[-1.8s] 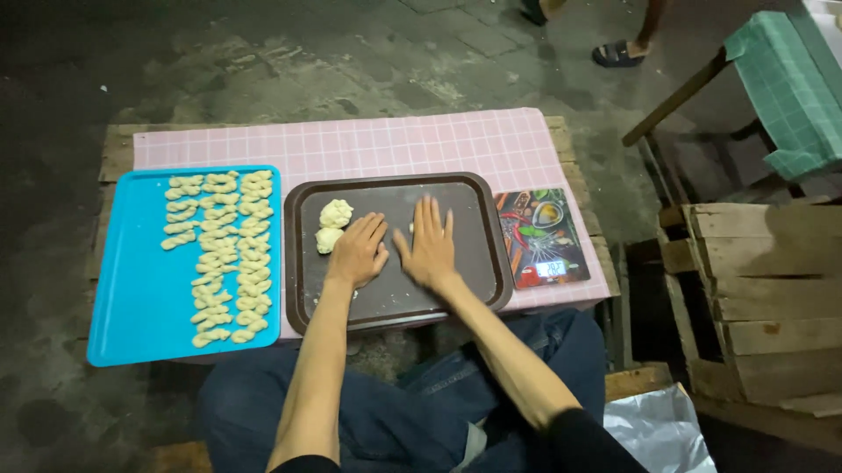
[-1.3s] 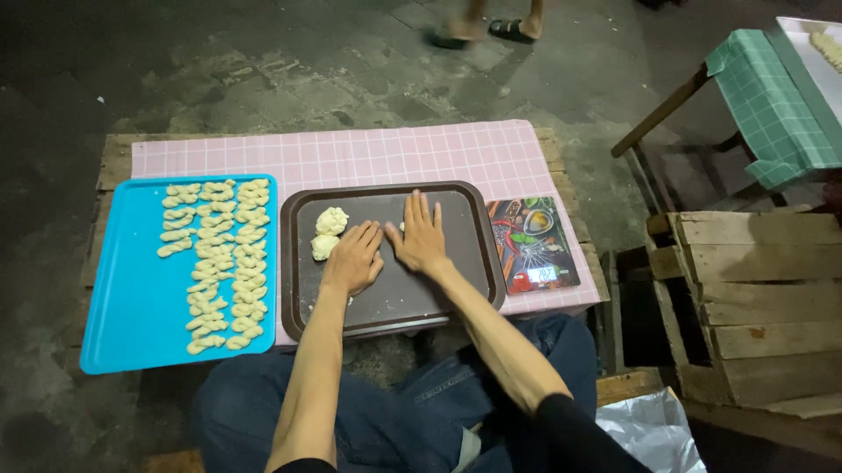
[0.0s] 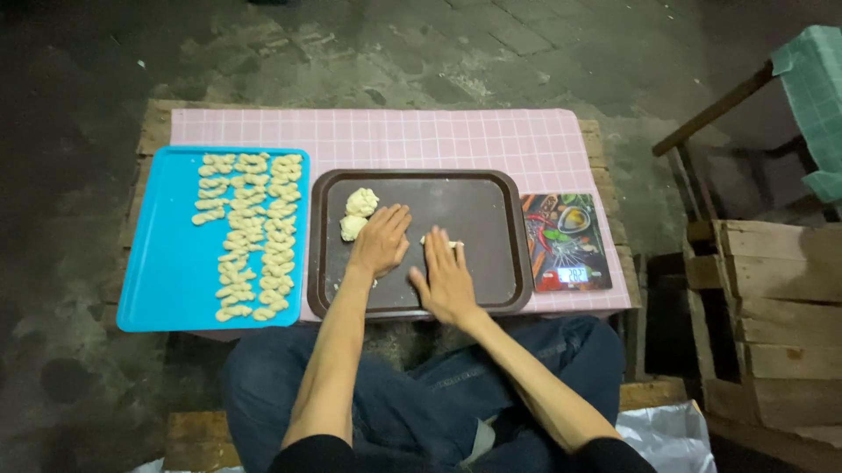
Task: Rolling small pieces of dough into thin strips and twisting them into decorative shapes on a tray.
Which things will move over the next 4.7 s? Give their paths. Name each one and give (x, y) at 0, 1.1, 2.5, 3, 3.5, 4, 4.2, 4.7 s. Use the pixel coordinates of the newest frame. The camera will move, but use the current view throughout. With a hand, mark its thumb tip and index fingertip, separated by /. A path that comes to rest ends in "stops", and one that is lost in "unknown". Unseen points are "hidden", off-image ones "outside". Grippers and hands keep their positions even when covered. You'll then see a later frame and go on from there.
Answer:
small dough strip: (442, 243) (436, 250) (438, 250) (439, 260) (439, 241) (434, 222) (442, 254) (440, 230)
right hand: (412, 268)/(430, 236) (411, 264)/(424, 234) (412, 266)/(423, 237) (411, 285)/(422, 253) (409, 251)/(421, 222) (409, 214)/(428, 187) (416, 275)/(433, 243) (419, 233)/(443, 207)

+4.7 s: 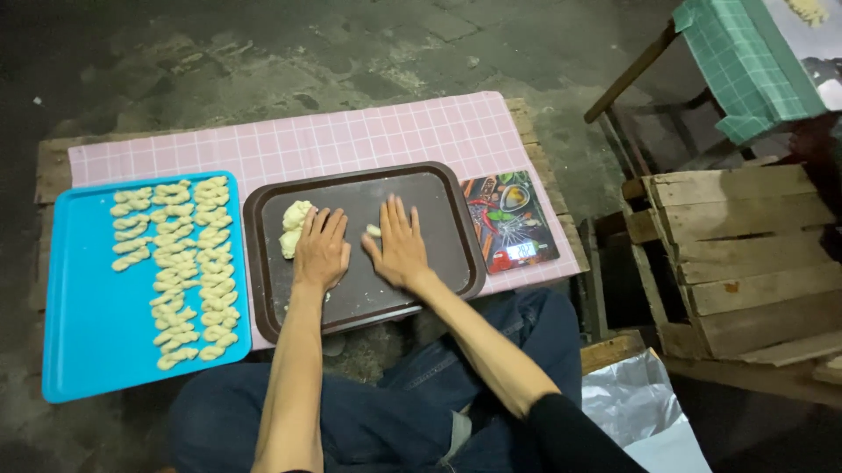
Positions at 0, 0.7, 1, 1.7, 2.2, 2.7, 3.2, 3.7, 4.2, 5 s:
small dough strip: (385, 233) (391, 231) (405, 261) (396, 235) (396, 238) (402, 259) (395, 243) (395, 229) stops
right hand: (364, 239)/(386, 208) (371, 235)/(391, 202) (392, 296)/(405, 255) (361, 251)/(368, 219) (365, 255)/(377, 222) (374, 296)/(385, 260) (360, 268)/(372, 233) (351, 228)/(369, 199) (353, 227)/(365, 198) (351, 235)/(363, 204)

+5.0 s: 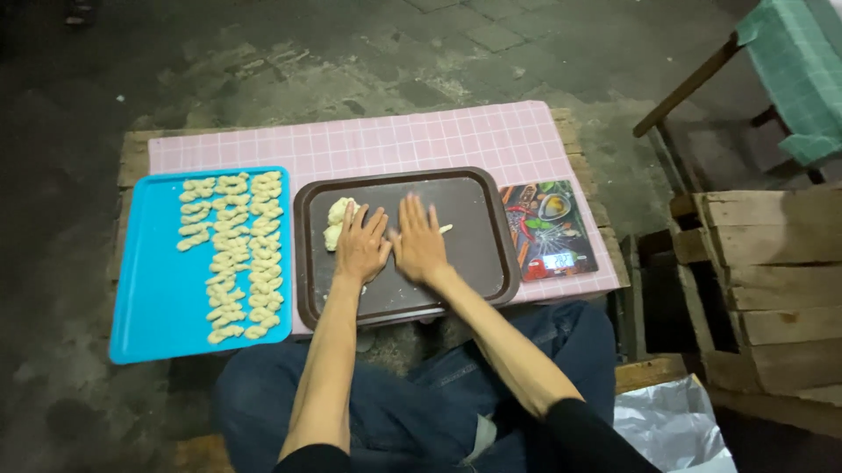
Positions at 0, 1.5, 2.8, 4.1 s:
small dough strip: (429, 233) (424, 258) (423, 251) (420, 259)
left hand: (383, 239)/(386, 216) (406, 264)/(404, 254) (399, 218)/(415, 225) (399, 225)/(416, 240)
right hand: (391, 235)/(404, 207) (443, 262)/(444, 253) (440, 235)/(432, 225) (439, 239)/(430, 234)

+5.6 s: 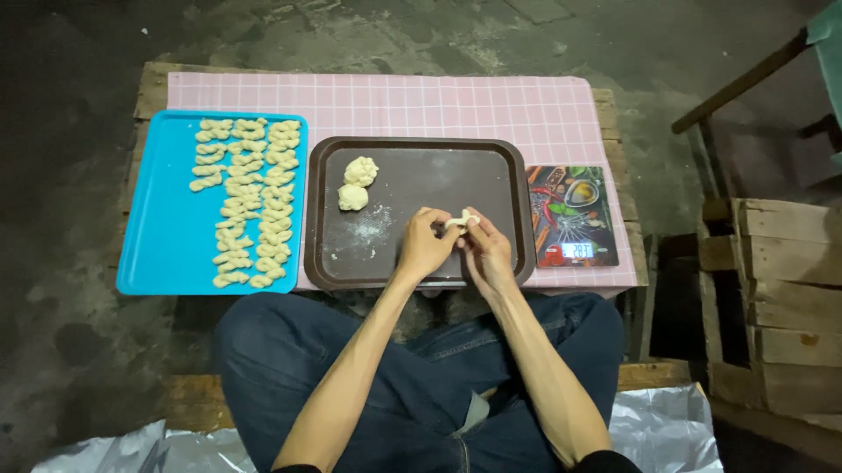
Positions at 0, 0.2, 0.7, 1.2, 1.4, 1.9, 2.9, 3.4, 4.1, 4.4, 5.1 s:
left hand: (454, 230)/(452, 224) (455, 223)/(455, 222) (448, 226)/(454, 225) (456, 216)/(460, 221) (446, 219)/(453, 215) (452, 224)/(458, 218) stops
right hand: (469, 221)/(467, 211) (467, 222)/(462, 209) (473, 221)/(471, 213) (475, 222)/(476, 213) (471, 225)/(473, 215) (477, 219)/(478, 213) (482, 218)/(482, 212) (484, 216)/(484, 209) (484, 215)/(484, 209) (482, 217)/(483, 210) (474, 221)/(472, 210)

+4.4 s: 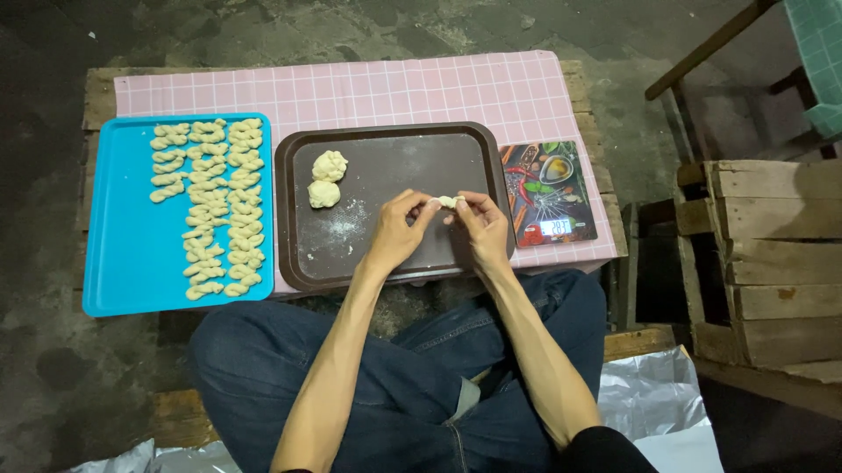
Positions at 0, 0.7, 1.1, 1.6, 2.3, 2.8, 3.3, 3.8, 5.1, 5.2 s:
small dough strip: (445, 201) (439, 204) (441, 205) (438, 210) (435, 212) (433, 214) (335, 180) (172, 202) stops
left hand: (435, 205)/(438, 207) (437, 213)/(438, 203) (437, 211)/(440, 205) (430, 215)/(434, 217) (430, 216)/(433, 212) (437, 222)/(435, 211) (329, 178)/(338, 178) (169, 205)/(175, 197) (146, 201)/(145, 194) (156, 201)/(144, 195)
right hand: (460, 202)/(460, 195) (452, 207)/(450, 197) (441, 214)/(446, 200) (442, 219)/(438, 211) (437, 218)/(438, 207) (442, 217)/(439, 206) (447, 214)/(442, 207) (431, 219)/(425, 214) (426, 227)/(419, 223) (426, 228)/(419, 222)

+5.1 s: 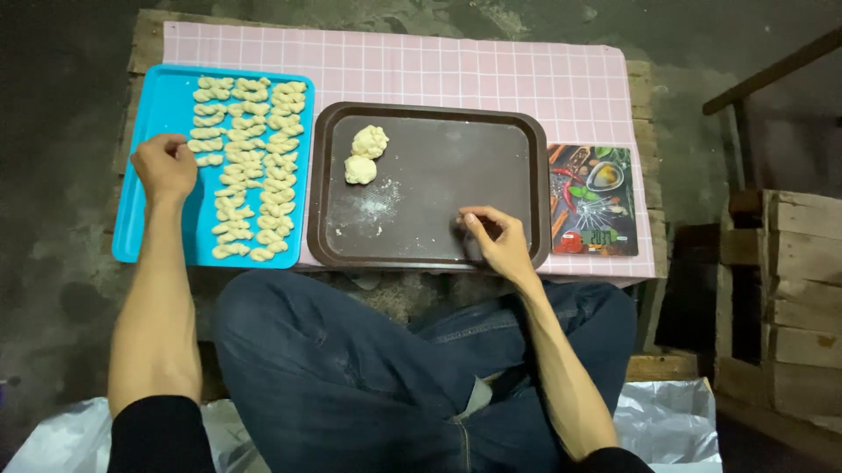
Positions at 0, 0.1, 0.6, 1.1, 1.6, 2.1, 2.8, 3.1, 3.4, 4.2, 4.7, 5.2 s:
large lumpy dough mass: (366, 154) (366, 154) (366, 154) (366, 154) (371, 145) (383, 146) (506, 240) (508, 218) (520, 237) (486, 230) (524, 222) (517, 245)
left hand: (181, 150)/(181, 143) (192, 152)/(180, 144) (197, 158)/(176, 149) (363, 138)/(356, 114) (370, 179)/(350, 123) (391, 145)/(380, 123) (480, 184)/(499, 195) (488, 206)/(476, 191) (529, 238)/(518, 201) (491, 191)/(489, 226) (513, 213)/(512, 201) (533, 245)/(525, 213)
right hand: (467, 219)/(459, 214) (466, 220)/(459, 213) (465, 221)/(459, 214) (467, 220)/(461, 213) (465, 218)/(461, 212) (465, 218)/(461, 211) (505, 245)/(489, 200) (529, 204)/(493, 189) (541, 198)/(506, 223) (514, 226)/(491, 193) (511, 208)/(518, 197) (527, 212)/(504, 216)

